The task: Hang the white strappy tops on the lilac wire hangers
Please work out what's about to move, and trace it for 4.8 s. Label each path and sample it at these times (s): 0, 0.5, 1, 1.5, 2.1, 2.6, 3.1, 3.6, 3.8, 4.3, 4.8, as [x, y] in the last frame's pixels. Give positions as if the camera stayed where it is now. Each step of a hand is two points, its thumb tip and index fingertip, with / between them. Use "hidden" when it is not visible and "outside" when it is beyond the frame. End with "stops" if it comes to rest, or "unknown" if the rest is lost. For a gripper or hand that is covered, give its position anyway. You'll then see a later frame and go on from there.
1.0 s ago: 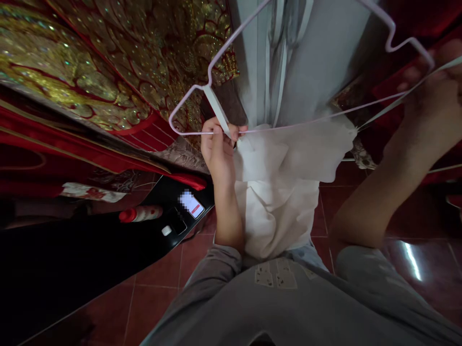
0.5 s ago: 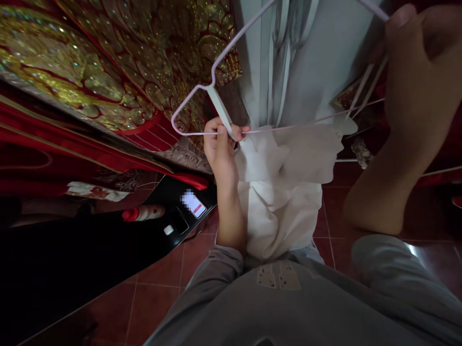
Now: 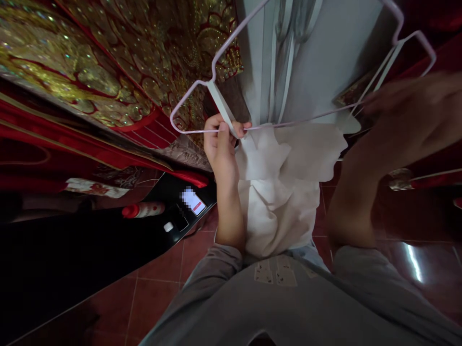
lilac wire hanger: [292, 123] [303, 126] [299, 126] [304, 123] [294, 128] [291, 128] [289, 127] [288, 127] [292, 127] [305, 125] [310, 126]
white strappy top: [280, 185] [277, 188] [280, 191] [272, 190] [275, 191] [276, 190] [279, 191] [280, 189] [278, 188] stops
left hand: [222, 117]/[225, 125] [242, 128]/[231, 125] [242, 135]/[250, 132] [178, 135]/[170, 121] [223, 129]/[235, 137] [226, 125]/[235, 127] [236, 127]/[236, 126] [234, 127]/[238, 127] [237, 126]/[239, 126] [221, 136]/[206, 126] [191, 121]/[184, 112]

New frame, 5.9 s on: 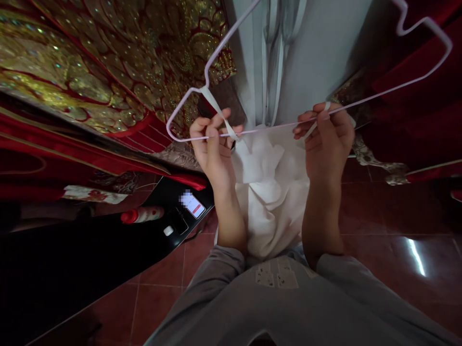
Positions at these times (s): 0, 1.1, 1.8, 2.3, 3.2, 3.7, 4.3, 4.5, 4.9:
lilac wire hanger: [292, 124] [292, 127] [297, 125] [302, 124] [303, 124] [294, 121] stops
left hand: [215, 121]/[211, 125] [209, 119]/[207, 126] [210, 122]/[209, 127] [238, 140]/[234, 143] [180, 130]/[182, 122] [212, 127]/[227, 134] [212, 129]/[226, 137] [213, 131]/[225, 138] [208, 126]/[222, 137]
right hand: [321, 108]/[315, 114] [404, 29]/[403, 37] [306, 126]/[306, 117] [308, 121]/[308, 126] [309, 122]/[307, 126] [315, 121]/[308, 121] [349, 112]/[349, 115] [349, 111]/[351, 116] [371, 91]/[359, 82]

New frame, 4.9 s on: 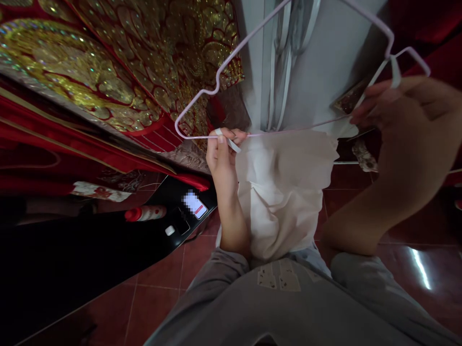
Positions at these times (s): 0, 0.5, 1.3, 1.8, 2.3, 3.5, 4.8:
lilac wire hanger: [300, 129] [298, 127] [312, 126] [308, 128] [306, 130] [302, 130] [282, 133]
left hand: [220, 129]/[231, 140] [223, 129]/[234, 140] [216, 143]/[208, 128] [199, 132]/[188, 120] [215, 110]/[204, 99] [234, 126]/[231, 127] [220, 118]/[224, 127]

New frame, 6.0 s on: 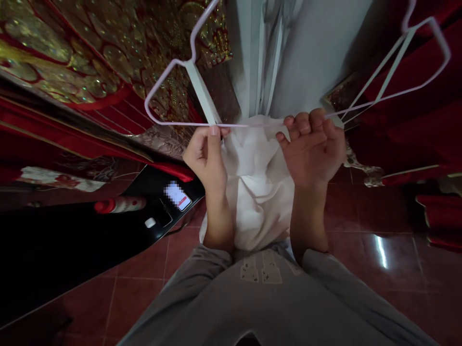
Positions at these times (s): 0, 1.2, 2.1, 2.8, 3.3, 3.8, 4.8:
lilac wire hanger: [285, 123] [280, 120] [276, 122] [273, 121] [275, 120] [276, 120] [297, 118]
left hand: [210, 121]/[226, 135] [45, 109]/[115, 34] [220, 118]/[213, 108] [218, 112]/[224, 116] [216, 112]/[222, 116] [216, 111]/[222, 117] [163, 123]/[156, 109]
right hand: [331, 113]/[315, 130] [320, 113]/[306, 128] [310, 116]/[303, 127] [369, 114]/[357, 118] [358, 92]/[354, 98] [423, 112]/[435, 94] [332, 107]/[323, 112]

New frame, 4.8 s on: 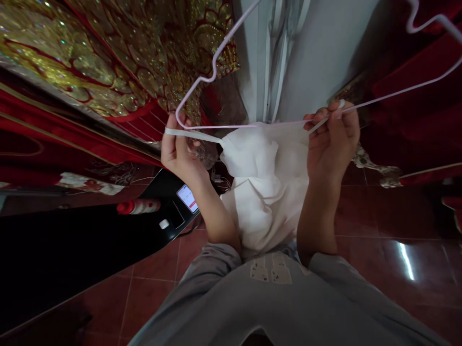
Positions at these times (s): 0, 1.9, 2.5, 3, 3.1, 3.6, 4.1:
lilac wire hanger: [303, 120] [291, 121] [286, 121] [293, 120] [293, 118] [301, 124] [308, 124]
white strappy top: [266, 185] [276, 182] [273, 182] [267, 184] [264, 184] stops
left hand: [181, 130]/[175, 118] [209, 116]/[218, 124] [204, 111]/[218, 123] [211, 115]/[222, 126] [210, 117]/[224, 125] [243, 136]/[247, 142] [150, 110]/[146, 92]
right hand: [338, 108]/[329, 113] [424, 73]/[437, 70] [370, 77]/[397, 27] [314, 114]/[319, 102] [320, 108]/[318, 109] [318, 122]/[310, 129] [315, 120]/[308, 128]

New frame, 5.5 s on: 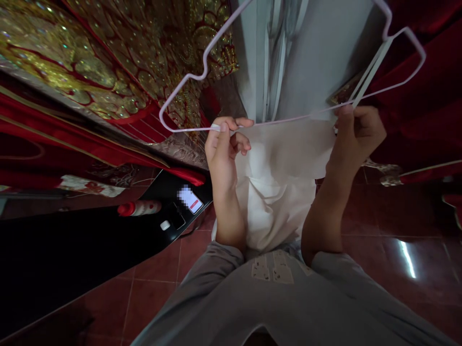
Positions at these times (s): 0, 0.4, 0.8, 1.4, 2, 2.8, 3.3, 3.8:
lilac wire hanger: [289, 119] [284, 121] [283, 122] [288, 120] [299, 121] stops
white strappy top: [274, 183] [276, 183] [277, 182] [271, 185] [265, 186] [267, 183] [268, 183] [264, 184]
left hand: [226, 116]/[234, 133] [223, 117]/[231, 134] [223, 116]/[232, 136] [227, 117]/[234, 135] [182, 116]/[189, 131] [184, 102]/[194, 85] [204, 75]/[210, 70] [195, 124]/[177, 119]
right hand: [345, 108]/[333, 119] [347, 116]/[343, 131] [419, 47]/[451, 9] [321, 114]/[319, 113] [332, 108]/[323, 116] [330, 109]/[322, 117] [333, 109]/[326, 115] [329, 109]/[318, 119]

